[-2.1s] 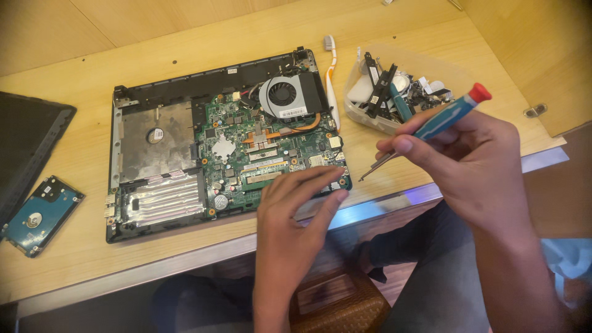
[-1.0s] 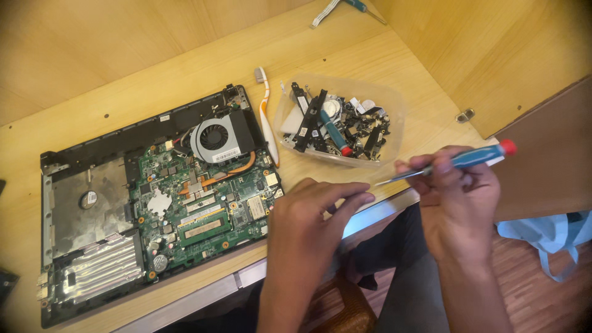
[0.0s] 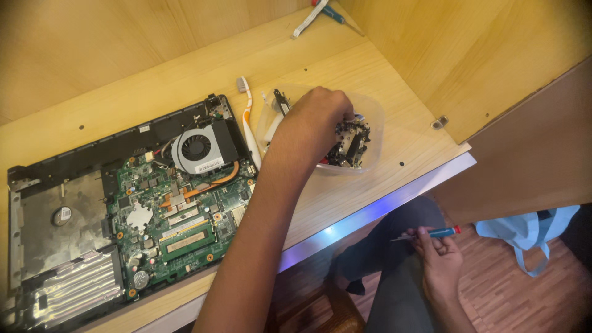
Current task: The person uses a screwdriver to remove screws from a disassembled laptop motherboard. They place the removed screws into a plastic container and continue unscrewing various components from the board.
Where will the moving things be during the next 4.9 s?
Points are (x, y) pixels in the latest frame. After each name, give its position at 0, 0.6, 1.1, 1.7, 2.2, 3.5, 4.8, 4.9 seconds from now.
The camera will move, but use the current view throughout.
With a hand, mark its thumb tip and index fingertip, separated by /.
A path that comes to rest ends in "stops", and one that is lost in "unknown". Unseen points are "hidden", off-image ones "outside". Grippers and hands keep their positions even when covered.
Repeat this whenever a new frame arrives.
left hand: (324, 131)/(348, 121) (314, 118)/(338, 117) (317, 115)/(330, 117) (320, 113)/(336, 118) (314, 116)/(330, 116) (328, 112)/(316, 113) (326, 118)/(338, 120) (317, 113)/(337, 117)

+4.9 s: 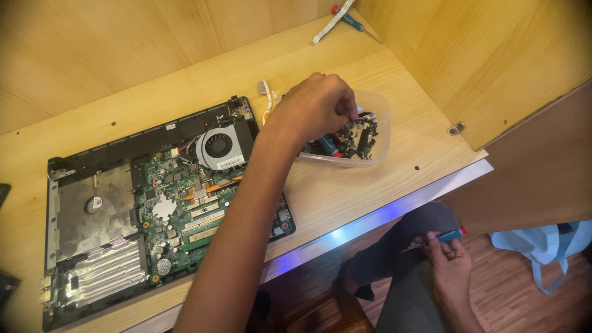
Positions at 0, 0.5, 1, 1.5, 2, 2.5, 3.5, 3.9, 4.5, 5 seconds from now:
left hand: (333, 117)/(353, 121) (341, 123)/(358, 132) (345, 116)/(346, 115) (364, 139)/(355, 124) (352, 124)/(359, 116) (323, 103)/(334, 101) (331, 107)/(349, 107) (332, 117)/(337, 123) (338, 134)/(338, 130) (339, 151)/(340, 124)

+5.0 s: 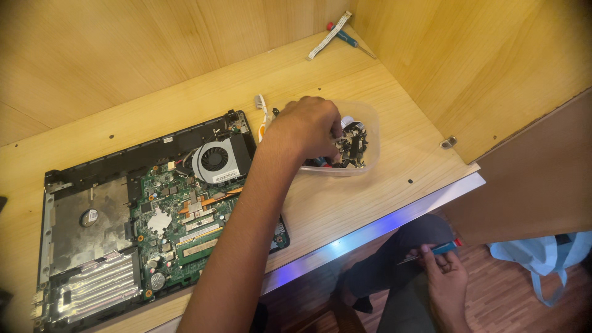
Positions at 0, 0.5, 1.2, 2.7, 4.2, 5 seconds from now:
left hand: (335, 164)/(336, 137) (324, 139)/(338, 141) (331, 135)/(346, 148) (335, 146)/(343, 143) (338, 143)/(348, 146) (342, 150)/(348, 152)

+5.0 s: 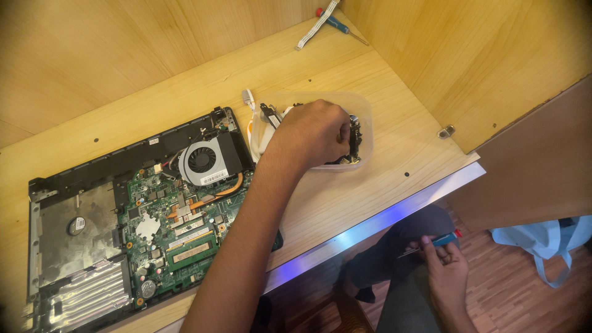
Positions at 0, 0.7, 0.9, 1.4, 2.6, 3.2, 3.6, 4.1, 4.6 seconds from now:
teal precision screwdriver with red cap: (436, 242) (435, 242) (435, 242) (437, 247) (290, 183) (295, 174) (298, 171) (293, 176) (289, 167)
tiny screw: hidden hidden hidden hidden (230, 190) (237, 187) (227, 195) (235, 194) (238, 203)
left hand: (334, 144)/(340, 145) (338, 141)/(347, 142) (334, 139)/(345, 144) (307, 139)/(309, 144) (219, 188)/(230, 196) (227, 191)/(234, 192) (226, 196)/(228, 197) (231, 201)/(230, 203) (238, 204)/(242, 205)
right hand: (426, 239)/(423, 239) (425, 239)/(423, 237) (424, 239)/(424, 238) (429, 241)/(426, 242) (264, 178)/(279, 176) (264, 175)/(275, 169) (267, 171)/(277, 169) (262, 179)/(273, 173) (255, 177)/(264, 175)

